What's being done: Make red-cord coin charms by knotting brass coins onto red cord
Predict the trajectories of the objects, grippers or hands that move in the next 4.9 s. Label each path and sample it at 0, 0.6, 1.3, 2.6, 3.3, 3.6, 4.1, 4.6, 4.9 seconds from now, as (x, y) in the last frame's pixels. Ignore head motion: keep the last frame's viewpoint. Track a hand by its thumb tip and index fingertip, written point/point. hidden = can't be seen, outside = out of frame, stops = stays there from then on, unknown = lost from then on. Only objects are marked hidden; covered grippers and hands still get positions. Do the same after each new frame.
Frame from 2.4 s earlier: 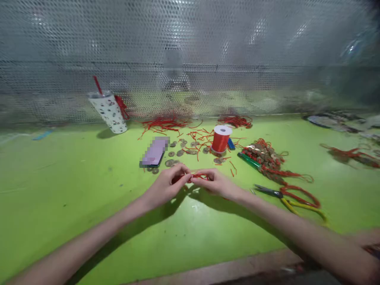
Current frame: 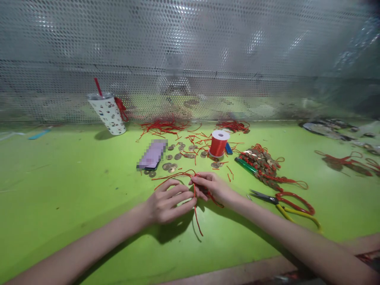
red cord charm with brass coin: (194, 180) (198, 177) (203, 181) (197, 185) (196, 189) (197, 190) (193, 181) (192, 182) (192, 185)
left hand: (189, 202)/(198, 206) (193, 211)/(200, 216) (195, 207)/(203, 207) (197, 186)/(196, 190) (202, 195)/(193, 200) (202, 198)/(195, 203) (195, 182)/(193, 187) (194, 181)/(191, 185) (198, 187)/(196, 191)
right hand: (190, 178)/(195, 193) (195, 170)/(198, 182) (198, 166)/(197, 176) (195, 175)/(194, 182) (192, 177)/(191, 182) (192, 176)/(191, 181) (193, 176)/(195, 177) (194, 176)/(193, 179) (191, 181)/(192, 185)

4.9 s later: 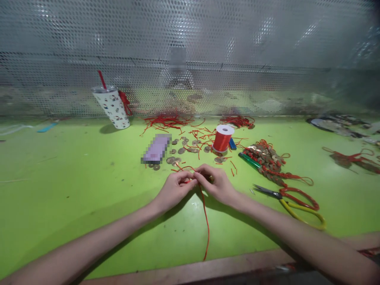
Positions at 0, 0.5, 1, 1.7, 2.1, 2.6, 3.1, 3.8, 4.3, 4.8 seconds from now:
red cord charm with brass coin: (195, 178) (198, 179) (198, 181) (196, 176) (196, 176) (196, 180) (196, 180) (194, 173) (194, 174) (198, 168)
left hand: (201, 181)/(199, 185) (203, 184)/(199, 186) (203, 187)/(192, 191) (197, 176)/(196, 182) (196, 178)/(197, 181) (203, 183)/(198, 188) (202, 186)/(193, 191) (194, 173)/(193, 182) (194, 175)/(194, 182) (187, 178)/(186, 170)
right hand: (194, 175)/(195, 178) (197, 173)/(196, 176) (196, 172)/(195, 175) (197, 169)/(196, 171) (194, 171)/(195, 175) (194, 173)/(197, 177) (194, 171)/(195, 175) (197, 169)/(197, 174) (196, 172)/(196, 175) (198, 165)/(200, 168)

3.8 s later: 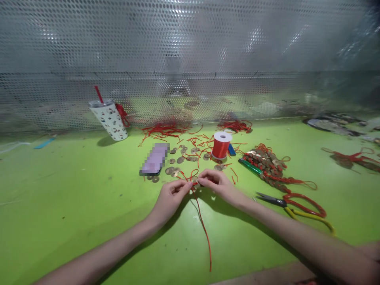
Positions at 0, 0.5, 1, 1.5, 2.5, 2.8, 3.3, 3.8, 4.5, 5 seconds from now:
red cord charm with brass coin: (195, 183) (195, 184) (198, 177) (197, 185) (193, 174) (193, 175) (193, 177) (193, 181) stops
left hand: (195, 184)/(194, 193) (195, 185)/(195, 192) (188, 189)/(186, 180) (204, 188)/(205, 188) (199, 206)/(199, 205) (201, 206)/(200, 206) (202, 206)/(203, 203) (209, 280)/(210, 273) (197, 202)/(199, 192) (197, 204)/(198, 194)
right hand: (198, 180)/(198, 184) (197, 182)/(197, 185) (199, 175)/(201, 177) (198, 183)/(199, 184) (188, 166)/(190, 166) (188, 152)/(189, 146) (196, 180)/(188, 178) (197, 187)/(187, 178) (198, 192)/(187, 177) (198, 191)/(188, 176)

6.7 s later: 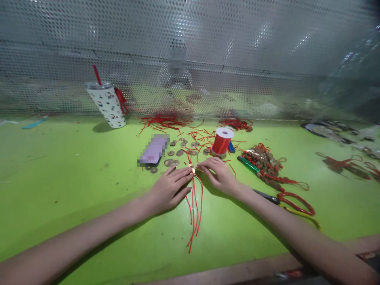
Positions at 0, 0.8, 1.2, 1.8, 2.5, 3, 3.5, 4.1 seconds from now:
left hand: (190, 188)/(196, 176) (190, 190)/(195, 189) (190, 190)/(194, 189) (193, 198)/(198, 200) (180, 199)/(182, 202) (192, 194)/(189, 197) (190, 193)/(196, 192) (187, 187)/(195, 195)
right hand: (202, 169)/(197, 169) (220, 163)/(224, 163) (221, 161)/(222, 163) (218, 161)/(218, 160) (206, 186)/(198, 190) (209, 182)/(210, 187) (204, 176)/(192, 173) (198, 177)/(190, 173)

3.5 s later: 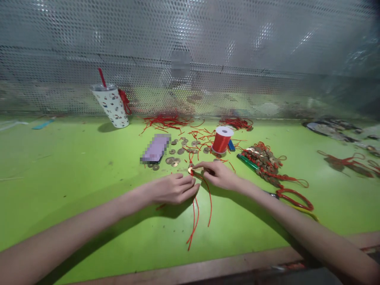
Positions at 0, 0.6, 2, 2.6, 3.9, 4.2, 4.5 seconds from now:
left hand: (191, 189)/(196, 189) (188, 184)/(196, 192) (200, 207)/(199, 208) (198, 184)/(197, 184) (196, 178)/(194, 180) stops
right hand: (204, 174)/(193, 171) (199, 176)/(191, 171) (199, 176)/(188, 170) (201, 170)/(197, 162) (197, 173)/(193, 166) (198, 173)/(198, 167) (199, 171)/(199, 167)

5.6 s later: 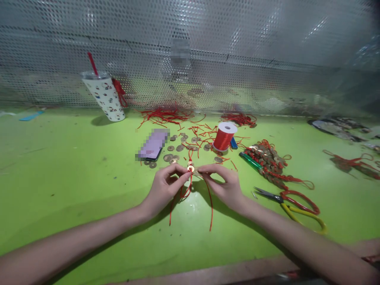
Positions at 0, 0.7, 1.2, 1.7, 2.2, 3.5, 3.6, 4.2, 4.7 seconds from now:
left hand: (192, 174)/(190, 177) (194, 175)/(192, 176) (197, 180)/(197, 183) (197, 178)/(195, 179) (195, 178)/(194, 179) (193, 193)/(201, 192) (191, 193)/(201, 192) (190, 186)/(196, 189) (189, 178)/(196, 181)
right hand: (202, 175)/(197, 173) (200, 174)/(197, 171) (197, 171)/(195, 169) (197, 172)/(197, 171) (199, 168)/(199, 172) (202, 203)/(201, 208) (202, 207)/(200, 212) (190, 228)/(190, 232) (188, 229)/(191, 234)

